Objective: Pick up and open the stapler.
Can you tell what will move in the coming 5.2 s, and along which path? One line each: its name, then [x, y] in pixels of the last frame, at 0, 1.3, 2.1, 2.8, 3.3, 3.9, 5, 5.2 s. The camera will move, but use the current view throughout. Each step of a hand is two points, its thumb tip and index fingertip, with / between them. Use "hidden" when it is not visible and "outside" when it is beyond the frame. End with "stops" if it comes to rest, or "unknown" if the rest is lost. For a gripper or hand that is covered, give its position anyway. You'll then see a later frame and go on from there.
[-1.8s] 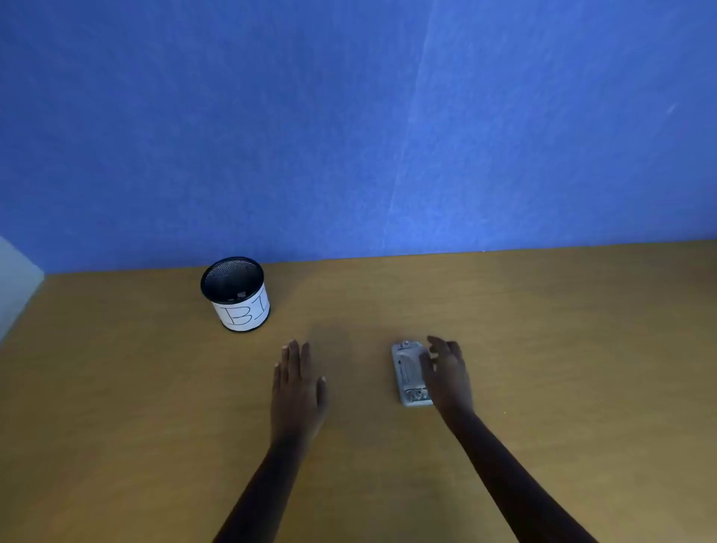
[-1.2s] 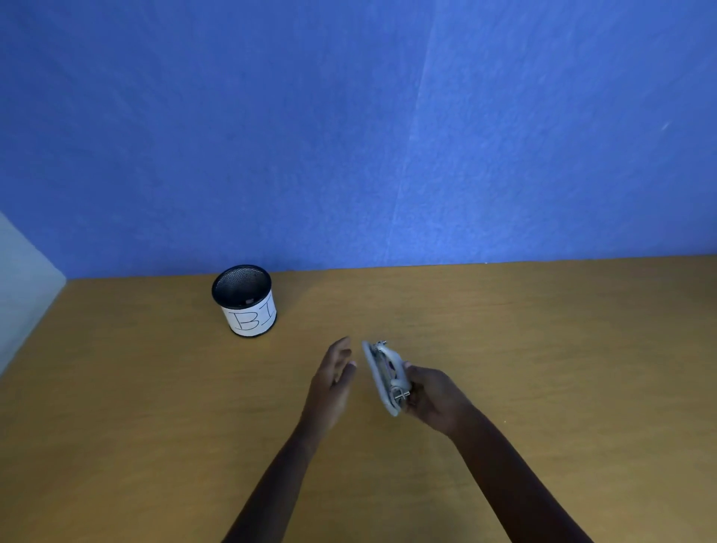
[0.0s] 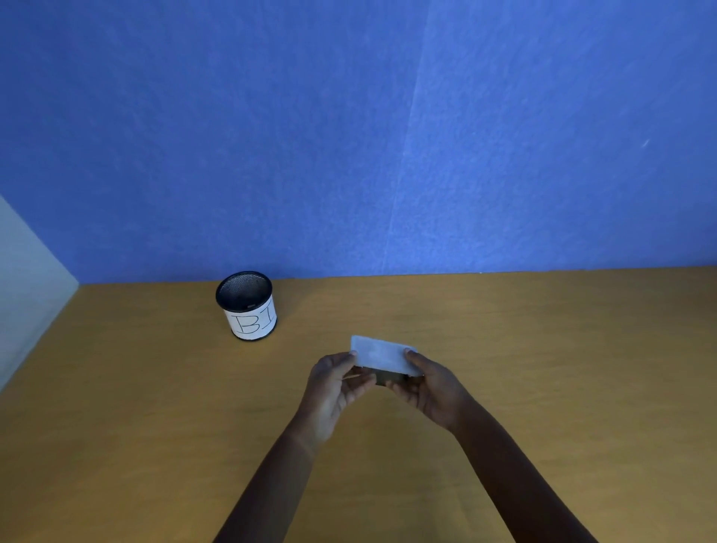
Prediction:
grey hole punch (stapler): [383, 372] [357, 357] [338, 352] [343, 353] [349, 359] [355, 363] [367, 335] [355, 350]
left hand: [355, 354]/[361, 359] [348, 329]/[371, 337] [327, 332]/[355, 333] [328, 333]/[356, 327] [325, 324]/[360, 336] [332, 330]/[361, 339] [345, 343]/[369, 337] [329, 333]/[364, 327]
right hand: [401, 349]/[392, 359] [379, 310]/[364, 324] [367, 341]/[346, 341] [367, 360]/[349, 362] [348, 347]/[346, 350] [354, 353]/[346, 351] [370, 325]/[365, 332] [358, 338]/[355, 333]

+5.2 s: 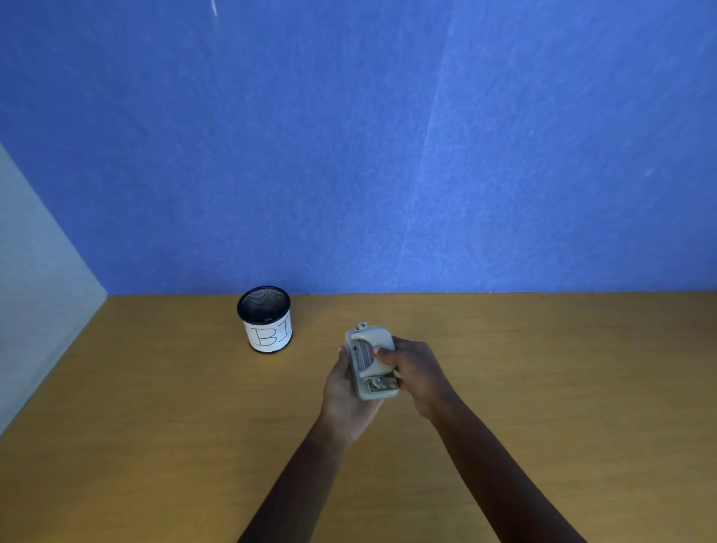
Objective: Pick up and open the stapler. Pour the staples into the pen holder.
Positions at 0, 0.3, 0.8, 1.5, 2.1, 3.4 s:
grey hole punch (stapler): [372, 363] [368, 365] [397, 341] [412, 369] [413, 400] [420, 388]
clear plastic punch tray: hidden [348, 376] [360, 366] [352, 363] [346, 364] [337, 355]
pile of white paper punch dots: hidden hidden [370, 360] [361, 357] [355, 358] [347, 347]
left hand: [346, 347]/[380, 341] [342, 351]/[373, 343] [340, 348]/[372, 347] [332, 345]/[369, 343] [327, 346]/[354, 342] [322, 340]/[341, 341]
right hand: [374, 351]/[371, 347] [374, 351]/[369, 346] [401, 344]/[378, 348] [418, 364]/[407, 367] [417, 396]/[415, 409] [350, 349]/[323, 356]

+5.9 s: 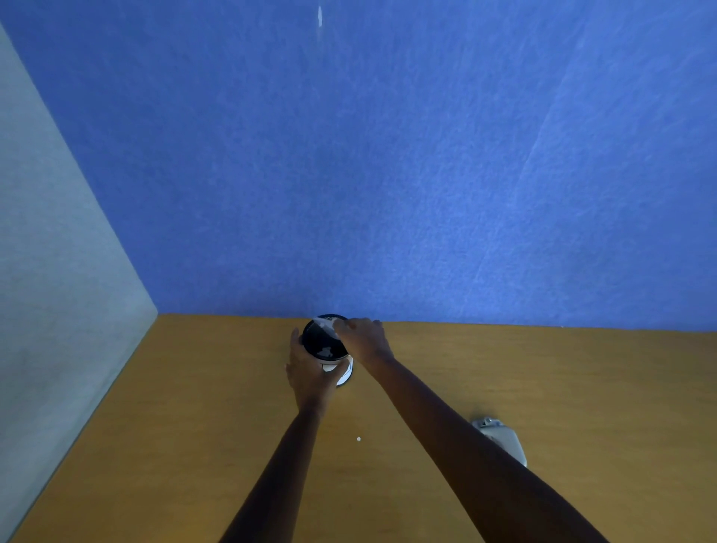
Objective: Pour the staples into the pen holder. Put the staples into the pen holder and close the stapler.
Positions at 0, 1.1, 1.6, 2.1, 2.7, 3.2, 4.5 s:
clear plastic punch tray: [328, 327] [342, 332] [369, 328] [413, 406] [411, 419] [416, 429] [416, 429]
single white paper dot: [358, 439] [358, 439] [358, 439] [358, 439] [358, 439] hidden [344, 336]
right hand: [337, 321]/[339, 337] [363, 319]/[357, 330] [392, 336]/[385, 334] [428, 424]/[417, 425] [414, 427]/[419, 412] [359, 431]/[357, 424] [349, 333]/[350, 336]

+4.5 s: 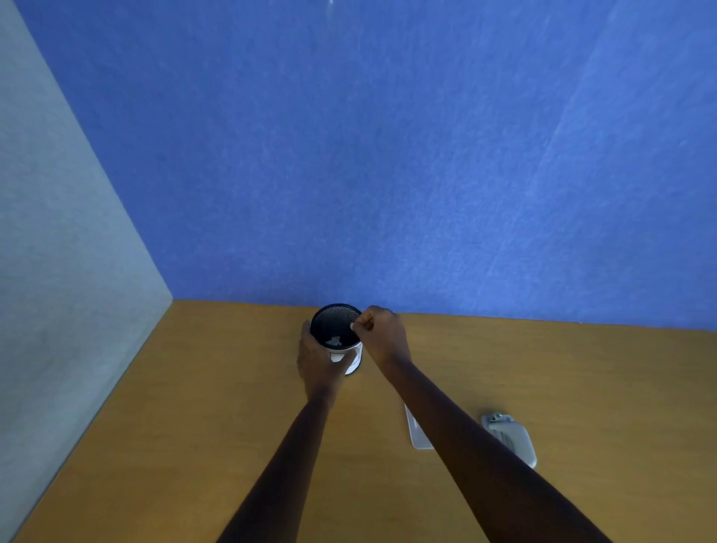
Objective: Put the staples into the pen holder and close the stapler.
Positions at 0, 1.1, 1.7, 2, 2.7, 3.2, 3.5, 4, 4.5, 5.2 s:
grey hole punch (stapler): [512, 440] [512, 440] [488, 435] [477, 428] [472, 428] [469, 433] [466, 433] [466, 432] [481, 444] [474, 450]
clear plastic punch tray: [418, 431] [418, 431] [430, 417] [440, 418] [440, 430] hidden hidden hidden hidden hidden
left hand: [357, 351]/[307, 322] [407, 420]/[399, 419] [431, 442]/[421, 418] [451, 439]/[450, 422] [435, 393]/[479, 400] [425, 388]/[471, 391] [426, 389]/[463, 382] [430, 380]/[467, 389] [447, 384]/[480, 403] [444, 390]/[472, 409]
right hand: [358, 323]/[359, 326] [518, 432]/[524, 430] [493, 418]/[488, 418] [481, 407]/[475, 403] [477, 406]/[470, 402] [476, 412]/[469, 405] [474, 416]/[464, 405] [468, 427]/[459, 411] [489, 393]/[479, 381] [484, 410]/[473, 404]

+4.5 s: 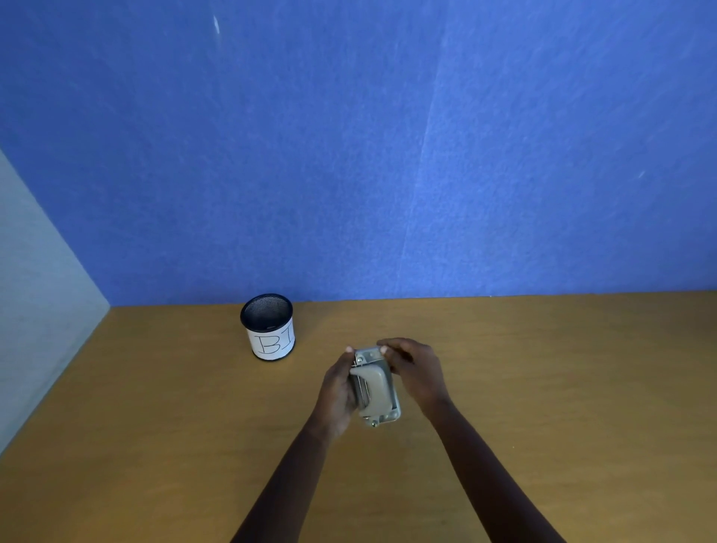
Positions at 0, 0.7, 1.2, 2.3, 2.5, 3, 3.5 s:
grey hole punch (stapler): [374, 387] [371, 395] [362, 385] [383, 369] [383, 373] [391, 376] [410, 387]
left hand: [353, 347]/[379, 359] [352, 353]/[375, 365] [335, 352]/[357, 359] [378, 392]/[385, 383] [377, 399]/[385, 391] [374, 400]/[379, 395] [348, 407]/[337, 377]
right hand: [385, 348]/[379, 341] [384, 365]/[379, 363] [388, 408]/[382, 399] [390, 372]/[385, 367] [390, 375]/[385, 373] [398, 377]/[397, 381] [416, 385]/[417, 392]

